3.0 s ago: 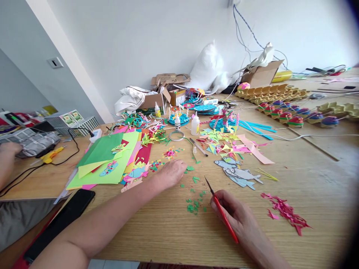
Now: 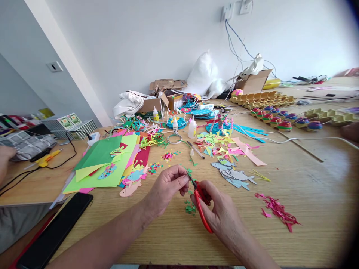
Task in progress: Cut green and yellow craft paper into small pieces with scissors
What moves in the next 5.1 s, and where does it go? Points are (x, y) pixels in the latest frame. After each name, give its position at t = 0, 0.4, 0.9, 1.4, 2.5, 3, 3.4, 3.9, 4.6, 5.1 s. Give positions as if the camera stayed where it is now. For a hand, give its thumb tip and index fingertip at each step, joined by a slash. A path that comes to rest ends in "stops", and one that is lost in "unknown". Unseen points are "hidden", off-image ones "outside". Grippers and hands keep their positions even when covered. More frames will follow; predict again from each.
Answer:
red-handled scissors: (198, 197) (200, 202) (200, 206) (200, 208) (200, 188) (202, 184) (207, 183) (200, 203) (200, 205) (200, 208)
small green paper scrap: (189, 173) (190, 178) (188, 181) (186, 183) (190, 190) (192, 185) (193, 183) (189, 178) (189, 181) (187, 183)
left hand: (191, 178)/(189, 182) (191, 180)/(189, 185) (189, 183)/(186, 186) (186, 183)/(184, 185) (188, 191)/(188, 194) (189, 190)/(191, 194) (193, 188)/(193, 192) (190, 180)/(189, 184) (190, 184)/(188, 187) (186, 184)/(184, 186)
right hand: (193, 194)/(197, 200) (194, 196)/(198, 204) (194, 201)/(200, 210) (195, 202)/(202, 214) (192, 194)/(195, 191) (195, 189)/(197, 187) (195, 185)/(199, 182) (194, 199)/(201, 205) (193, 200)/(199, 207) (193, 201)/(199, 211)

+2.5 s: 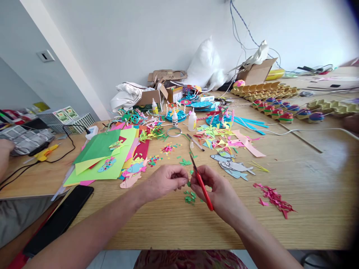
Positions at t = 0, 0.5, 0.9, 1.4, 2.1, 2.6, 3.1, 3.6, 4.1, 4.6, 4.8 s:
red-handled scissors: (200, 179) (201, 175) (206, 174) (199, 193) (199, 195) (199, 198) (197, 198) (201, 189) (194, 172) (203, 168) (204, 170)
small green paper scrap: (189, 181) (192, 177) (193, 174) (189, 170) (188, 172) (186, 174) (182, 174) (182, 176) (185, 177) (190, 175) (190, 175)
left hand: (187, 182)/(187, 185) (189, 181)/(191, 184) (193, 179)/(192, 183) (190, 171)/(189, 176) (189, 175)/(187, 178) (186, 175)/(184, 177) (183, 174)/(180, 176) (182, 177)/(180, 177) (182, 179)/(186, 182) (189, 178)/(189, 182) (190, 178)/(189, 181)
right hand: (192, 185)/(194, 182) (194, 180)/(196, 178) (195, 176)/(198, 173) (194, 189)/(200, 195) (193, 190)/(198, 197) (192, 191)/(198, 201) (192, 193)/(198, 203) (192, 190)/(197, 193) (188, 176)/(189, 174) (190, 174)/(196, 169) (190, 177)/(196, 172)

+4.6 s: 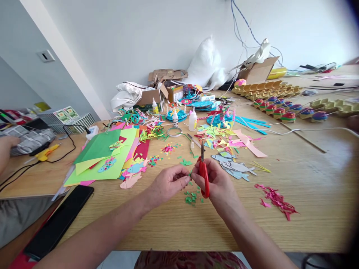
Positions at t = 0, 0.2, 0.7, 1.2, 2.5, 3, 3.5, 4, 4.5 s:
red-handled scissors: (204, 169) (205, 171) (201, 199) (202, 201) (205, 198) (210, 196) (211, 197) (208, 199) (208, 200)
small green paper scrap: (191, 176) (190, 176) (186, 176) (186, 179) (162, 160) (156, 158) hidden hidden hidden
left hand: (190, 179)/(190, 183) (191, 178)/(189, 182) (186, 177)/(184, 180) (187, 180)/(185, 182) (161, 162)/(161, 165) (153, 159)/(153, 163) (154, 158)/(157, 161) (180, 164)/(182, 164) (181, 162)/(183, 165)
right hand: (191, 175)/(197, 169) (191, 177)/(197, 172) (195, 195)/(199, 203) (196, 196)/(201, 205) (202, 195)/(206, 200) (207, 195)/(210, 201) (207, 195)/(211, 201) (207, 200)/(209, 204) (207, 199)/(208, 203)

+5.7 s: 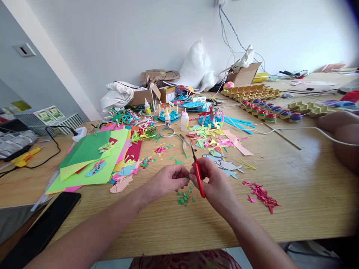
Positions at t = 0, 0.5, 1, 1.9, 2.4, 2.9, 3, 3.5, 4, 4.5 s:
red-handled scissors: (197, 170) (197, 192) (194, 194) (194, 199) (193, 200) (190, 183) (189, 183) (199, 175) (188, 178) (189, 177)
small green paper scrap: (189, 176) (183, 169) (185, 172) (181, 176) (177, 177) (181, 186) (182, 186) (185, 177) (183, 178) (183, 181)
left hand: (191, 181)/(191, 181) (185, 172)/(183, 177) (186, 175)/(184, 180) (182, 179)/(181, 183) (178, 178)/(175, 182) (179, 188)/(182, 191) (181, 188)/(184, 191) (185, 180)/(185, 179) (182, 180)/(184, 184) (182, 181)/(183, 185)
right hand: (192, 176)/(192, 171) (191, 189)/(196, 193) (190, 190)/(194, 198) (189, 194)/(194, 203) (188, 197)/(194, 206) (186, 187)/(187, 187) (185, 186)/(186, 186) (186, 180)/(192, 176) (187, 180)/(187, 180) (186, 180)/(186, 180)

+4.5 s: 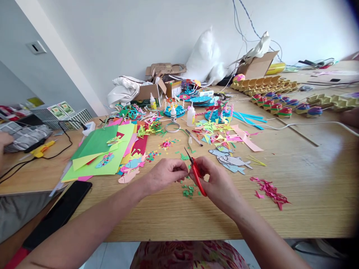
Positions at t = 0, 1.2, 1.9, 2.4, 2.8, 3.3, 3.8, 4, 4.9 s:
red-handled scissors: (195, 170) (192, 158) (179, 154) (182, 152) (184, 164) (183, 173) (184, 174) (185, 174) (193, 175)
small green paper scrap: (188, 174) (183, 157) (173, 155) (176, 157) (173, 153) (172, 155) (174, 156) stops
left hand: (187, 174)/(188, 178) (185, 161)/(182, 164) (172, 157)/(173, 159) (175, 159)/(176, 160) (173, 155)/(172, 158) (174, 157)/(173, 159) stops
right hand: (191, 173)/(192, 173) (182, 166)/(188, 161) (175, 157)/(176, 154) (178, 157)/(179, 154) (179, 163)/(183, 165) (181, 169)/(182, 169) (183, 171)/(186, 173) (184, 172)/(186, 174) (185, 172)/(191, 177)

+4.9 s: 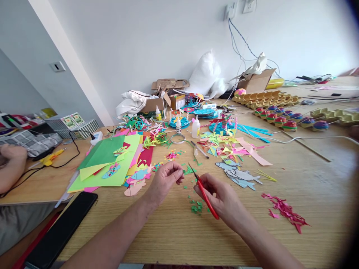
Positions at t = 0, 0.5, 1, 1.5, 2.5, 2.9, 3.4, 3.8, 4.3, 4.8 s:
red-handled scissors: (203, 190) (197, 171) (201, 167) (199, 170) (195, 192) (196, 194) (200, 197) (206, 202) (218, 205) (222, 207)
small green paper scrap: (185, 171) (188, 174) (190, 173) (189, 177) (185, 173) (186, 174) (187, 175) (186, 175) (157, 164) hidden
left hand: (184, 172)/(183, 173) (185, 177)/(186, 179) (185, 173)/(188, 177) (189, 180)/(188, 183) (186, 174)/(187, 176) (186, 176)/(187, 178) (187, 177)/(187, 179) (185, 175)/(185, 177) (156, 166)/(156, 171) (167, 168)/(167, 173)
right hand: (194, 186)/(200, 192) (190, 177)/(193, 173) (192, 178)/(195, 170) (187, 179)/(194, 171) (191, 188)/(194, 193) (192, 190)/(196, 195) (195, 192)/(200, 200) (202, 197)/(207, 207) (213, 202)/(218, 213) (221, 205)/(225, 212)

